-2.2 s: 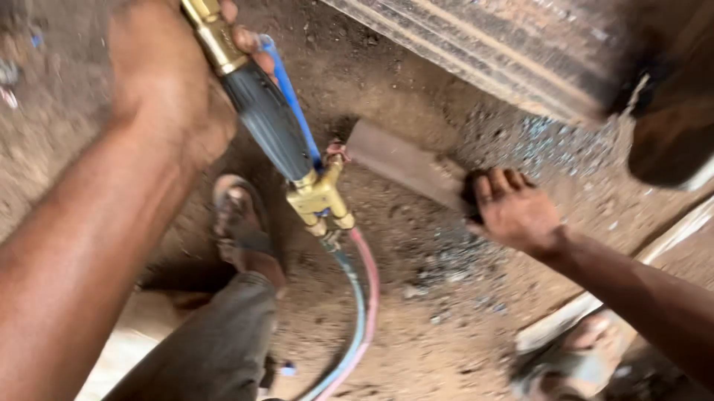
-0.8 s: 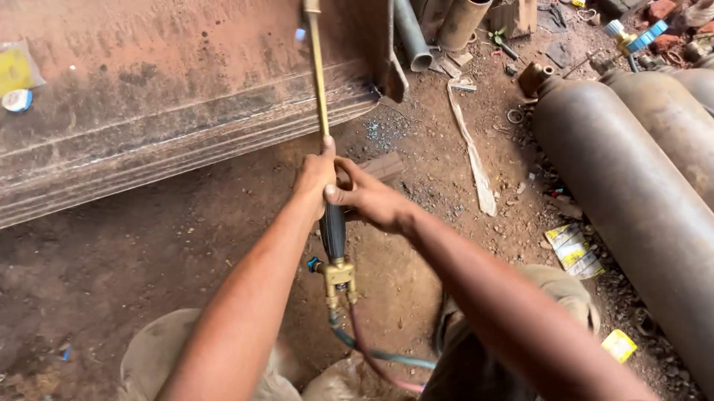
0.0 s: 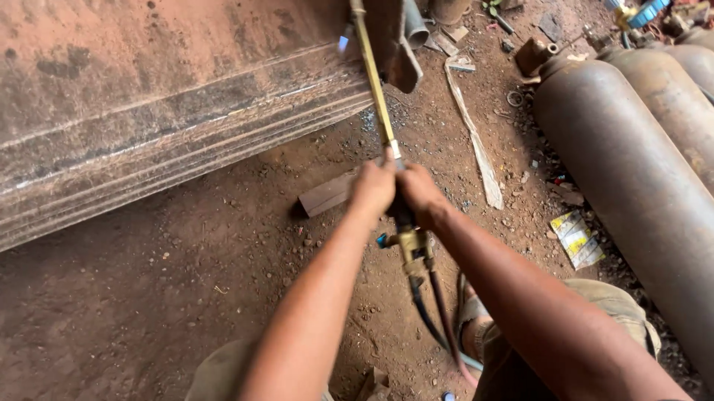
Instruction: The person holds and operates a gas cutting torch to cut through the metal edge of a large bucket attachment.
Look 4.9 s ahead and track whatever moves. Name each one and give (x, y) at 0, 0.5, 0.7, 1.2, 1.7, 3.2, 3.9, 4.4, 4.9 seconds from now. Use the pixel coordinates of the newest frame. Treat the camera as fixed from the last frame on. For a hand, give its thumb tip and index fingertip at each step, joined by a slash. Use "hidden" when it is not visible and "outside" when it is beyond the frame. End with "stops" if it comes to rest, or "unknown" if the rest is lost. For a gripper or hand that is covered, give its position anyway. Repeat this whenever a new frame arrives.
brass gas cutting torch: (398, 184) (411, 172) (414, 177) (419, 175) (425, 176) (422, 186) stops
left hand: (390, 148)/(391, 180) (407, 161)/(400, 183) (410, 172)/(404, 188) (414, 171)/(407, 185) (421, 171)/(411, 184) (422, 180)/(420, 186) stops
right hand: (387, 175)/(383, 180) (410, 150)/(401, 175) (419, 151)/(407, 173) (430, 153)/(414, 179) (437, 150)/(419, 178) (440, 163)/(417, 181) stops

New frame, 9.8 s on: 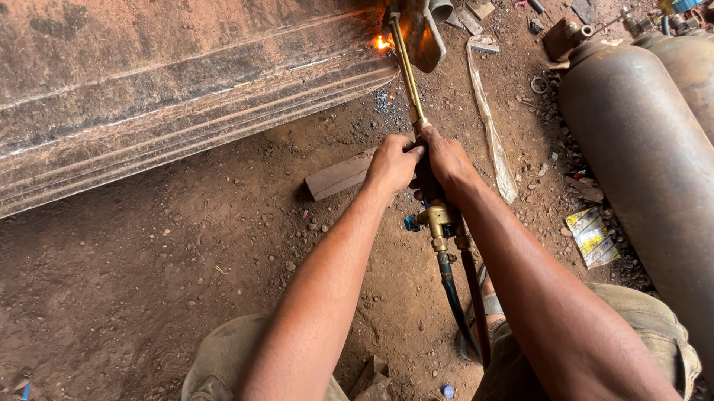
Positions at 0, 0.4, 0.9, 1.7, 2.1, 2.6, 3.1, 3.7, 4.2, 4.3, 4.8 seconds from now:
left hand: (419, 150)/(421, 153) (419, 149)/(423, 151) (419, 149)/(422, 147) (412, 175)/(418, 167) (427, 226)/(439, 217) (429, 219)/(441, 218) (402, 194)/(406, 199) (413, 130)/(418, 139) stops

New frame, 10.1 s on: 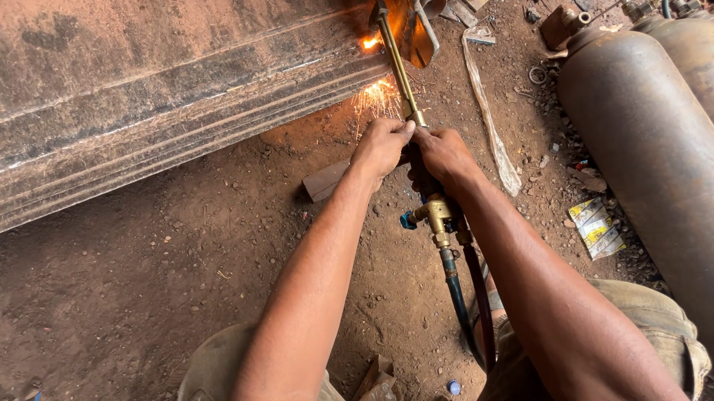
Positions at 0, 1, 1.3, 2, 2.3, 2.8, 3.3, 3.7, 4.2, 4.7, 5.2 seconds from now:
left hand: (411, 127)/(412, 138) (411, 126)/(411, 136) (410, 127)/(410, 135) (410, 128)/(412, 134) (406, 129)/(402, 120) (419, 142)/(410, 127) (411, 142)/(411, 134) stops
right hand: (416, 129)/(407, 153) (414, 129)/(408, 153) (413, 128)/(407, 153) (413, 128)/(406, 151) (421, 109)/(401, 133) (428, 117)/(409, 140) (420, 121)/(405, 148) (421, 121)/(404, 149) stops

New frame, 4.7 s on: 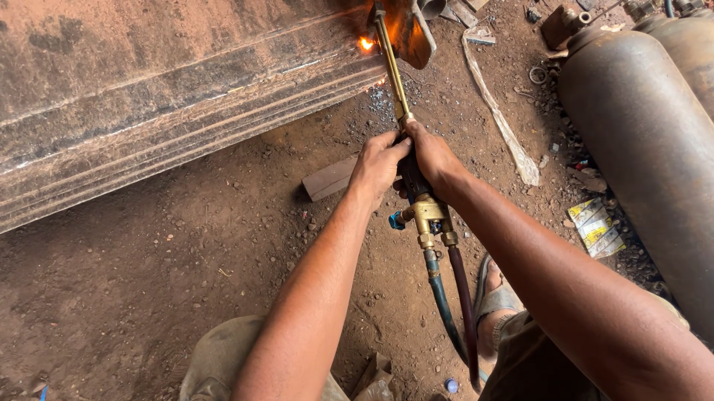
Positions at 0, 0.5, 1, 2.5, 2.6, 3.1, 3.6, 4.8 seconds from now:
left hand: (404, 142)/(407, 137) (404, 142)/(404, 136) (404, 142)/(412, 142) (403, 143)/(393, 134) stops

